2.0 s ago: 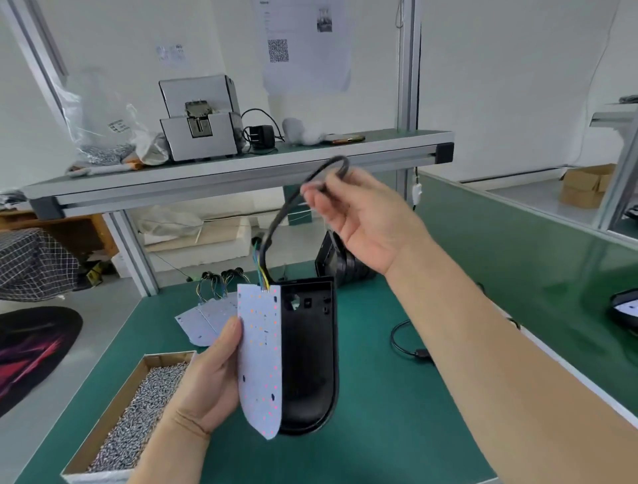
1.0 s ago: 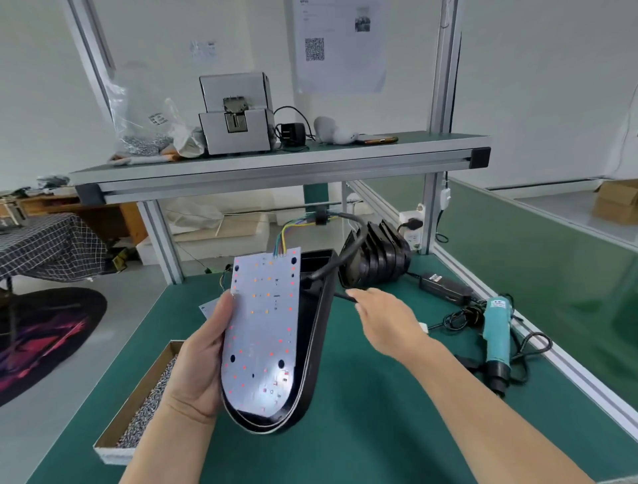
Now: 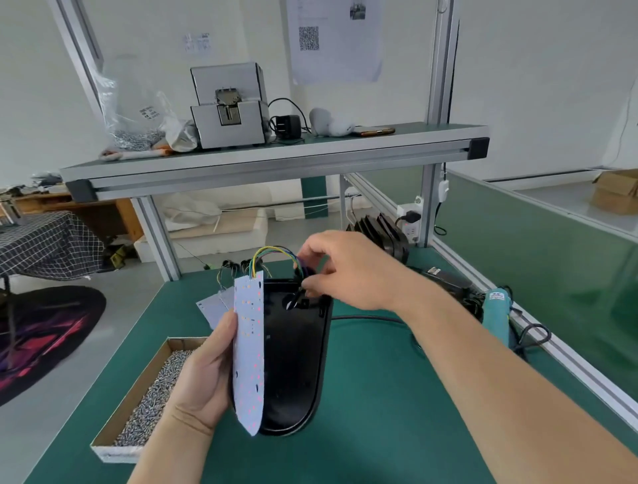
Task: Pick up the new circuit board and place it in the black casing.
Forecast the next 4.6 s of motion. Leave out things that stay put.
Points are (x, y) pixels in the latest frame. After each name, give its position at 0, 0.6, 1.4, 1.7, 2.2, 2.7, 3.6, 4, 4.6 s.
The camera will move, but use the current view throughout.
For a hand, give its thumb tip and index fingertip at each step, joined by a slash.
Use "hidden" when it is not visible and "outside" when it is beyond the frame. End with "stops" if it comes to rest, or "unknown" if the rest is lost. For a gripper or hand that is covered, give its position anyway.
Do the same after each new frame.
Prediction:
white LED circuit board with cable: (249, 351) (289, 357) (300, 355) (310, 362) (315, 367) (307, 371) (290, 351) (296, 351) (302, 356)
black plastic casing: (292, 357) (334, 371) (339, 370) (343, 386) (315, 375) (300, 377) (293, 355) (299, 354) (304, 356)
left hand: (234, 315)/(263, 307) (258, 318)/(284, 309) (276, 318)/(295, 316) (285, 323)/(295, 333) (288, 330)/(305, 332) (291, 331)/(289, 342) (263, 321)/(283, 318) (268, 316)/(275, 333) (285, 313)/(271, 280)
right hand: (305, 283)/(299, 269) (321, 286)/(320, 295) (316, 301)/(323, 299) (317, 306)/(326, 299) (320, 304)/(327, 299) (311, 314)/(320, 319) (340, 267)/(308, 308) (359, 252)/(344, 264) (309, 292)/(318, 296)

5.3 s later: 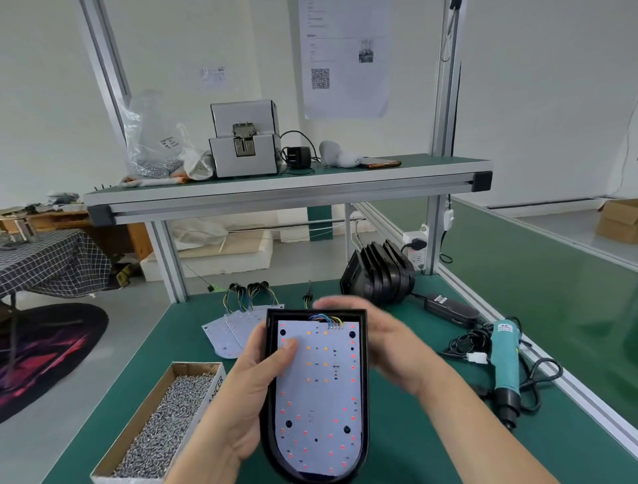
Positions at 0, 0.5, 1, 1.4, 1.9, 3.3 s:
black plastic casing: (317, 397) (317, 406) (312, 391) (315, 378) (274, 392) (285, 407)
left hand: (297, 349)/(300, 328) (303, 350)/(298, 329) (307, 350)/(299, 330) (303, 379)/(296, 357) (257, 381)/(255, 366) (291, 352)/(287, 357)
right hand: (345, 336)/(322, 313) (337, 361)/(331, 364) (337, 341)/(339, 339) (349, 368)/(315, 330) (323, 354)/(318, 350) (308, 321)/(312, 334)

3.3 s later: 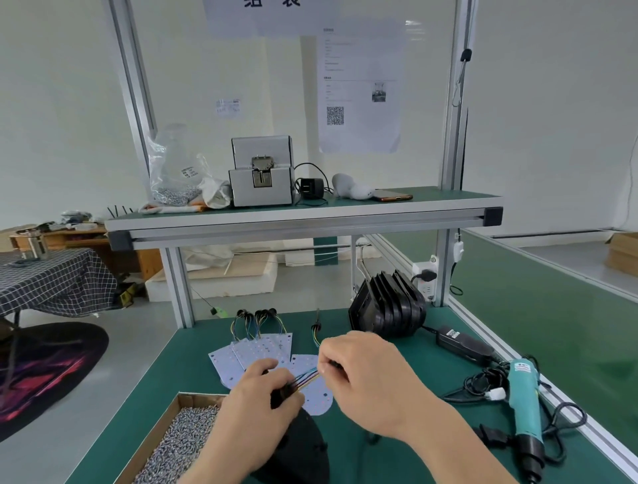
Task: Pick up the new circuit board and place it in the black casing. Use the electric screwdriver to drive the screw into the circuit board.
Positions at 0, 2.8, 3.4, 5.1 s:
white LED circuit board with cable: hidden (300, 405) (328, 399) hidden
black plastic casing: (297, 449) (319, 392) (327, 394) hidden
left hand: (304, 389)/(300, 394) (307, 371)/(304, 369) (322, 376)/(305, 351) unknown
right hand: (324, 357)/(328, 371) (336, 369)/(328, 340) (347, 362)/(325, 359) unknown

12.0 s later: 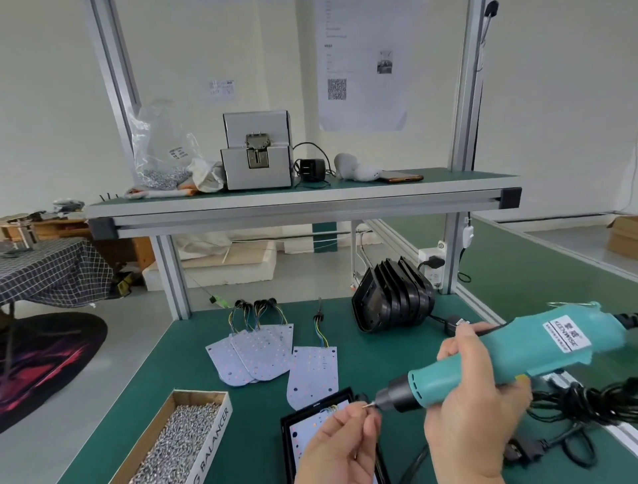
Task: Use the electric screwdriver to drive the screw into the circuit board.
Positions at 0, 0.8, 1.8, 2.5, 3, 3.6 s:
teal electric screwdriver: (503, 357) (513, 358) (497, 357) (447, 317) (411, 329) (415, 338)
small silver screw: (366, 405) (370, 410) (367, 410) (360, 415) (375, 424) (375, 434)
left hand: (368, 409)/(370, 407) (381, 422)/(384, 416) (365, 420)/(368, 408) (332, 437)/(290, 453) (346, 437)/(325, 443) (346, 441)/(328, 442)
right hand: (459, 322)/(470, 327) (475, 327)/(485, 331) (465, 330)/(476, 342) (411, 305)/(416, 313) (383, 324)/(389, 333) (385, 335)/(391, 344)

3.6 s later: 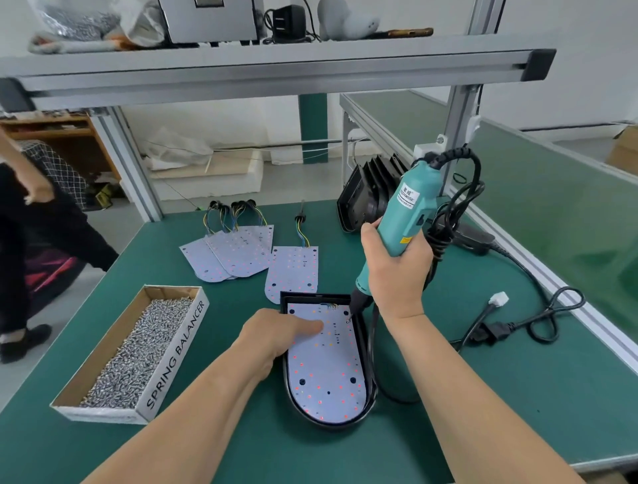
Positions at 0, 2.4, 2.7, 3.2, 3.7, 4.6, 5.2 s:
teal electric screwdriver: (401, 228) (495, 306) (505, 301) (510, 295) (513, 282) (391, 284) (375, 279)
small silver screw: hidden hidden (327, 344) (338, 344) (346, 344) (330, 411) (328, 405)
left hand: (323, 327)/(306, 329) (309, 346)/(314, 342) (320, 351)/(325, 346) (334, 362)/(340, 351) (343, 356)/(347, 344) (317, 341)/(304, 336) (317, 341)/(307, 336)
right hand: (367, 225)/(373, 235) (502, 256)/(496, 286) (486, 256)/(484, 285) (486, 255)/(487, 275) (482, 243)/(484, 268) (348, 279)/(354, 296) (335, 283)/(348, 299)

